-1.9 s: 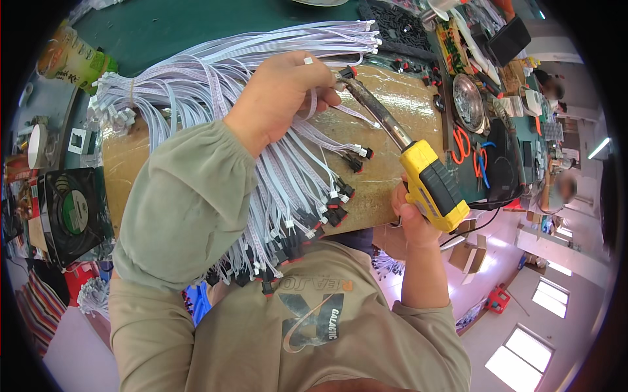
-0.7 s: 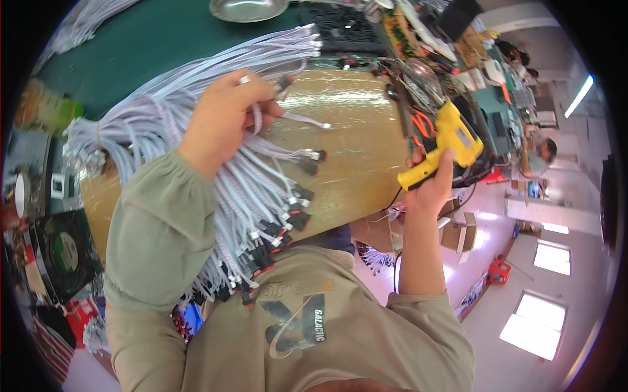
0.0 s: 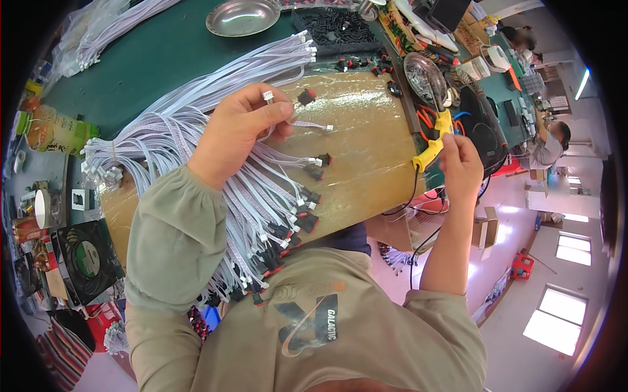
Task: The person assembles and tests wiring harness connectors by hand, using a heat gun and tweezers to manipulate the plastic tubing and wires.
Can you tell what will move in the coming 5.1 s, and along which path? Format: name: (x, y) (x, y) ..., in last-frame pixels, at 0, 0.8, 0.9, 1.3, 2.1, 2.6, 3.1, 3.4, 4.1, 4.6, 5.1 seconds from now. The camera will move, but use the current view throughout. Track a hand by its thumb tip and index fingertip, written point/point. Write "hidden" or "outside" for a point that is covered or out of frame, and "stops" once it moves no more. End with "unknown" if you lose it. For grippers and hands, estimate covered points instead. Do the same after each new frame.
white ribbon cable with black and red switch: (280, 106) (292, 111) (292, 110) (291, 110) (296, 108) (295, 112) (294, 121) (310, 137) (307, 132) (296, 162) (296, 162)
white ribbon cable: hidden hidden hidden hidden hidden hidden hidden hidden (292, 79) (293, 108) (292, 108)
left hand: (286, 106)/(288, 108) (292, 121)/(291, 118) (293, 117)/(292, 115) (295, 116)/(294, 113) (294, 118)/(294, 111) (295, 122)/(295, 113) (298, 129)/(297, 117) (297, 124)/(295, 104) (290, 86)/(285, 83) (291, 122)/(288, 109) (288, 118)/(288, 101)
right hand: (446, 137)/(442, 139) (321, 113)/(314, 99) (320, 113)/(314, 99) (320, 111)/(313, 99) (325, 114)/(323, 97) (321, 119)/(318, 104) (319, 127)/(317, 116) (338, 146)/(338, 137) (335, 141)/(336, 130) (317, 114)/(311, 88) (313, 111)/(310, 111)

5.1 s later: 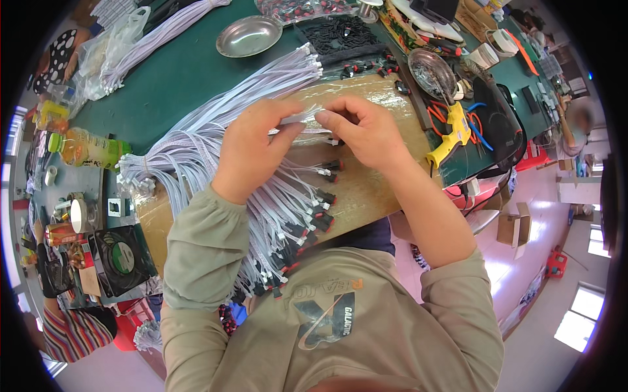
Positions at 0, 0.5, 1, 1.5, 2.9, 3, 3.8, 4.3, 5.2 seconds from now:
white ribbon cable: (302, 117) (310, 122) (285, 130) (279, 111) (283, 109) stops
left hand: (299, 126)/(298, 111) (305, 132)/(302, 128) (298, 125)/(299, 124) (283, 110)/(284, 108) (283, 108)/(284, 107) (285, 108)/(283, 108) stops
right hand: (322, 118)/(321, 118) (321, 112)/(329, 105) (281, 116)/(282, 107) (348, 78)/(348, 75) (300, 92)/(302, 84) (300, 94)/(302, 86) (311, 92)/(309, 83) (306, 85)/(303, 77) (297, 86)/(298, 82)

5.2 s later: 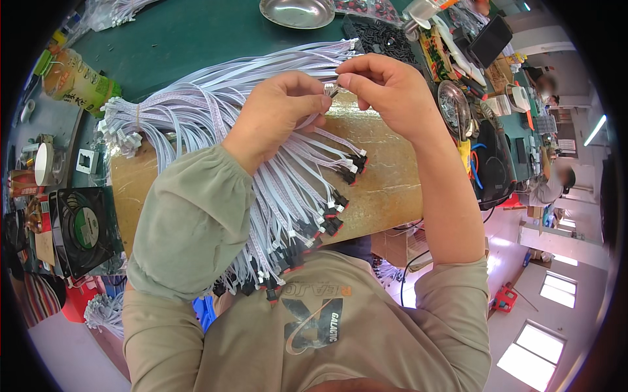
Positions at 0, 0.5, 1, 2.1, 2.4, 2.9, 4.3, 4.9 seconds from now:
white ribbon cable: (326, 96) (323, 94) (318, 107) (311, 99) (312, 101) (316, 102) stops
black and red push switch: hidden hidden hidden hidden (414, 115) (375, 114) (349, 105) (352, 102)
right hand: (347, 78)/(344, 74) (340, 91)/(337, 86) (406, 109)/(413, 97) (390, 94)/(404, 80) (413, 123)/(418, 114) (384, 113)/(373, 105) (355, 111)/(353, 96) (357, 109)/(354, 95)

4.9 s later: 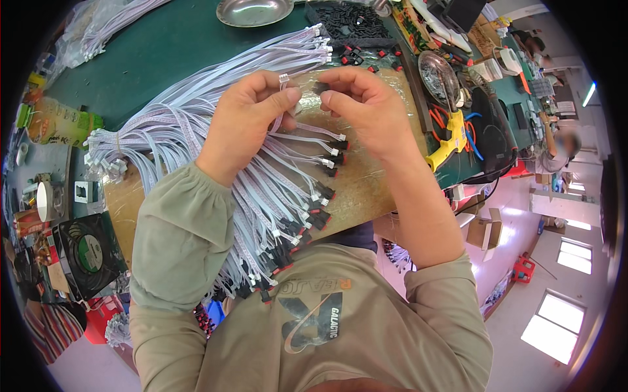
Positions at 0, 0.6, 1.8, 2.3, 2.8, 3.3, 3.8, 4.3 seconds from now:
yellow soldering gun: (456, 128) (456, 128) (458, 128) (464, 129) (407, 153) (403, 150) (405, 161) (401, 161)
white ribbon cable: (284, 92) (281, 98) (275, 101) (267, 100) (269, 101) stops
black and red push switch: (321, 89) (311, 94) (302, 91) (295, 84) (296, 80) stops
left hand: (296, 93)/(295, 93) (294, 93)/(289, 98) (284, 89)/(286, 93) (280, 87)/(276, 95) (279, 83)/(278, 88) (281, 83)/(280, 89) (280, 80)/(283, 83) (283, 81)/(287, 85)
right hand: (326, 96)/(323, 81) (323, 99)/(311, 85) (447, 142)/(450, 161) (433, 177)/(429, 124) (378, 194)/(380, 156) (376, 192)/(378, 156) (376, 198)/(383, 162) (370, 193)/(380, 166)

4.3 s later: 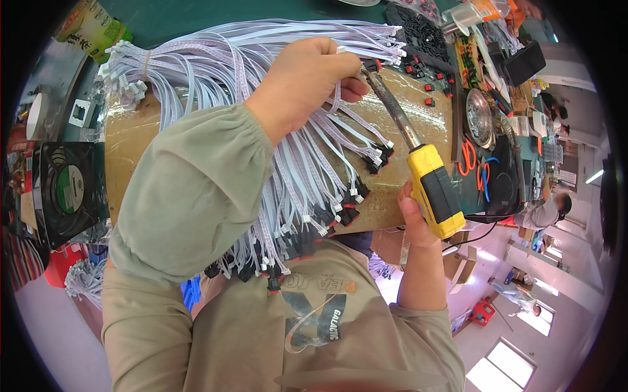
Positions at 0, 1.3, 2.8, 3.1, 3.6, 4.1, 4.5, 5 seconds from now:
yellow soldering gun: (430, 180) (450, 87) (450, 92) (452, 93) (450, 97) (492, 147) (487, 161) (480, 164)
white ribbon cable: (339, 78) (359, 94) (364, 97) (367, 96) (370, 102) (346, 148) (353, 136) (349, 138)
black and red push switch: (371, 66) (408, 101) (405, 104) (409, 106) (408, 109) (410, 154) (416, 166) (416, 166)
left hand: (357, 65)/(356, 70) (370, 103)/(367, 98) (371, 104)/(369, 97) (380, 106)/(376, 98) (380, 111)/(381, 105) (363, 178)/(384, 144) (346, 161)/(384, 131) (370, 67)/(370, 56)
right hand: (395, 202)/(411, 179) (401, 109)/(410, 96) (401, 112)/(412, 100) (402, 114)/(416, 100) (402, 118)/(415, 101) (488, 164)/(471, 148) (489, 172)/(477, 167) (476, 177)/(465, 188)

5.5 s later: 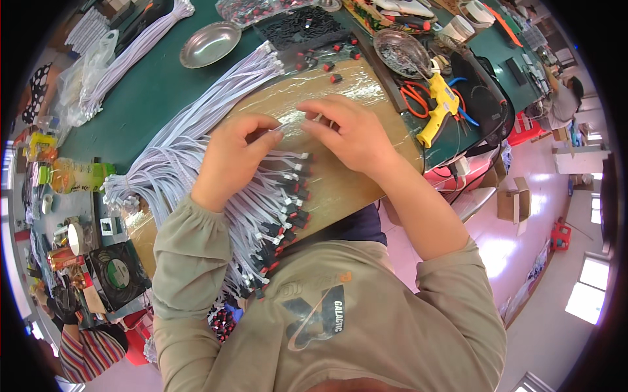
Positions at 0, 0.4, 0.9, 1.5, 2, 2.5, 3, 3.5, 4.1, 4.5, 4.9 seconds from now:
white ribbon cable: (286, 125) (268, 135) (257, 116) (242, 111) (237, 107) (237, 105) (236, 103) (237, 103) (243, 100) (258, 111) (272, 126)
black heat-shrink sleeves: hidden hidden hidden hidden (261, 48) (252, 78) (245, 88) (244, 96) (248, 99) (262, 113) (275, 127)
left hand: (273, 136)/(272, 127) (275, 145)/(275, 137) (257, 121)/(260, 116) (248, 112)/(247, 111) (241, 110)/(240, 108) (240, 109)/(241, 105) (240, 111)/(239, 105) (240, 110)/(240, 105) (242, 111)/(243, 103) (261, 123)/(259, 118) (270, 136)/(266, 130)
right hand: (309, 126)/(305, 108) (275, 128)/(271, 118) (318, 55)/(320, 47) (295, 38)/(292, 33) (262, 47)/(265, 37) (246, 69)/(250, 57) (240, 73)/(239, 70) (241, 74)/(241, 75) (249, 90)/(246, 83) (267, 110)/(263, 99) (283, 121)/(278, 104)

